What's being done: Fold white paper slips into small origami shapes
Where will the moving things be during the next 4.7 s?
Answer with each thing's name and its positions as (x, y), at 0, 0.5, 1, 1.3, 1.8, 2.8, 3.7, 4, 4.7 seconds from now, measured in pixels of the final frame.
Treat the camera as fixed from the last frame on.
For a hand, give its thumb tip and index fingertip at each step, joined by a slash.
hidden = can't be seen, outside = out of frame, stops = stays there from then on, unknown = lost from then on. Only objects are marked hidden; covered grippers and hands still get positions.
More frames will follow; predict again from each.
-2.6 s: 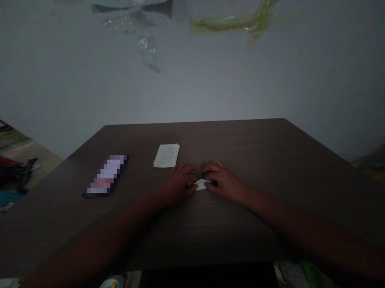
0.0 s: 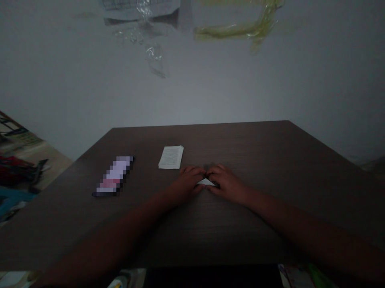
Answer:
left hand: (200, 185)/(208, 182) (194, 184)/(198, 184) (193, 181)/(195, 185) (194, 182)/(195, 184) (194, 183)/(197, 183) (194, 181)/(196, 184) stops
right hand: (205, 186)/(205, 186) (211, 183)/(209, 184) (211, 181)/(212, 182) (209, 182)/(207, 182) (209, 181)/(206, 182) (209, 178)/(206, 181) (212, 181)/(211, 178) (211, 180)/(212, 179) (210, 182)/(212, 183)

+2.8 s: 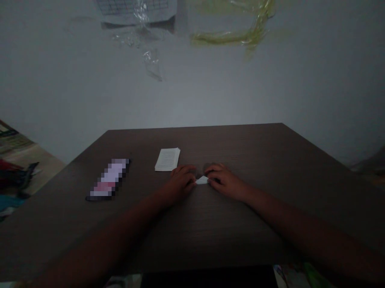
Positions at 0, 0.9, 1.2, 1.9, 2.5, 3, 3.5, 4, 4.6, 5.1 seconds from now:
left hand: (191, 184)/(193, 187) (190, 182)/(192, 186) (190, 182)/(192, 186) (189, 182)/(192, 185) (189, 182)/(192, 184) (190, 181)/(191, 185) (191, 183)/(189, 188) (187, 185)/(189, 187) (193, 188)/(201, 189) (192, 188)/(200, 193)

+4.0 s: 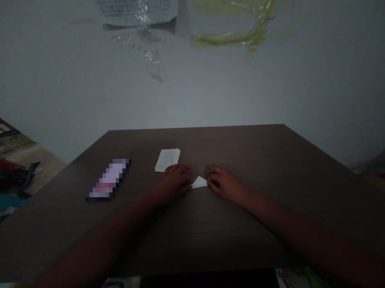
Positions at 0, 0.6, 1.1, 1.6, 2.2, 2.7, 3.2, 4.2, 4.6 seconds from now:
small folded white paper slip: (199, 183) (203, 187) (203, 186) (203, 187) (199, 189) (199, 189) (201, 194) (201, 188) (202, 190)
left hand: (187, 185)/(189, 187) (192, 188)/(201, 189) (191, 188)/(200, 193) (190, 188)/(200, 192) (188, 192)/(201, 192) (189, 198)/(199, 195) (193, 193)/(197, 193) stops
right hand: (205, 182)/(205, 186) (206, 187)/(204, 191) (206, 184)/(203, 187) (210, 188)/(206, 189) (207, 186)/(204, 189) (207, 185)/(205, 188) (202, 205)/(197, 189) (204, 197)/(203, 198) (207, 194)/(206, 197)

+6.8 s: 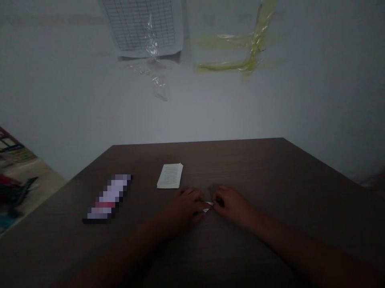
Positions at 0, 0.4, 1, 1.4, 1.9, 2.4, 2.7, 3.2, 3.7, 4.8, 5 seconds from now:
small folded white paper slip: (208, 206) (207, 207) (207, 206) (205, 202) (206, 210) (202, 198) (203, 198) (204, 198) (208, 200) stops
left hand: (201, 213)/(209, 209) (201, 213)/(208, 211) (200, 214)/(208, 213) (194, 211)/(205, 214) (198, 219)/(202, 227) (196, 211)/(197, 214) (193, 210)/(198, 212) (199, 207)/(203, 209) (195, 206)/(208, 205) (194, 204)/(210, 202) (194, 205)/(211, 205)
right hand: (214, 205)/(214, 206) (213, 205)/(213, 207) (214, 204)/(213, 206) (214, 203)/(211, 204) (214, 201)/(202, 193) (212, 204)/(203, 203) (211, 203)/(203, 201) (210, 200)/(205, 199) (215, 199)/(211, 198) stops

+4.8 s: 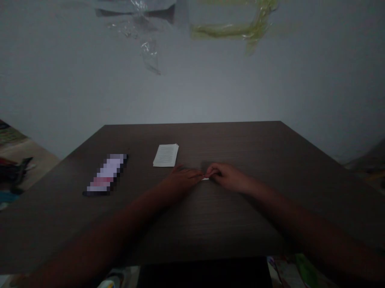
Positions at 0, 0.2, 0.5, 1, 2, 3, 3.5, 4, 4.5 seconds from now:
small folded white paper slip: (205, 178) (204, 178) (207, 180) (205, 180) (202, 179) (197, 176) (200, 175) (199, 179) (200, 180)
right hand: (211, 178)/(207, 178) (211, 178)/(207, 177) (211, 180)/(206, 179) (205, 180)/(204, 179) (206, 180)/(204, 180) (204, 179)/(203, 180) (202, 176)/(200, 176) stops

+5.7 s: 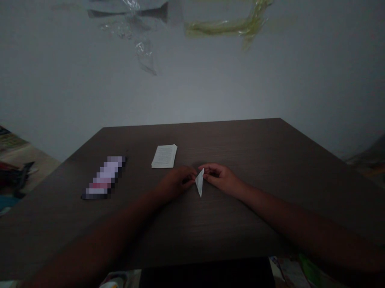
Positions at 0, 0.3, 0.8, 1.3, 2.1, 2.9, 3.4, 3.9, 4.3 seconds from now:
left hand: (192, 182)/(195, 181) (198, 185)/(200, 179) (200, 185)/(201, 180) (200, 185)/(200, 180) (199, 185)/(203, 184) (197, 179)/(199, 176) (193, 183)/(200, 177) (188, 181)/(196, 174) (193, 182)/(198, 170)
right hand: (198, 177)/(195, 170) (199, 176)/(195, 170) (200, 179)/(192, 176) (205, 179)/(200, 176) (203, 180)/(201, 180) (199, 179)/(198, 173) (198, 187)/(197, 181) (201, 182)/(201, 182) (201, 179)/(200, 178)

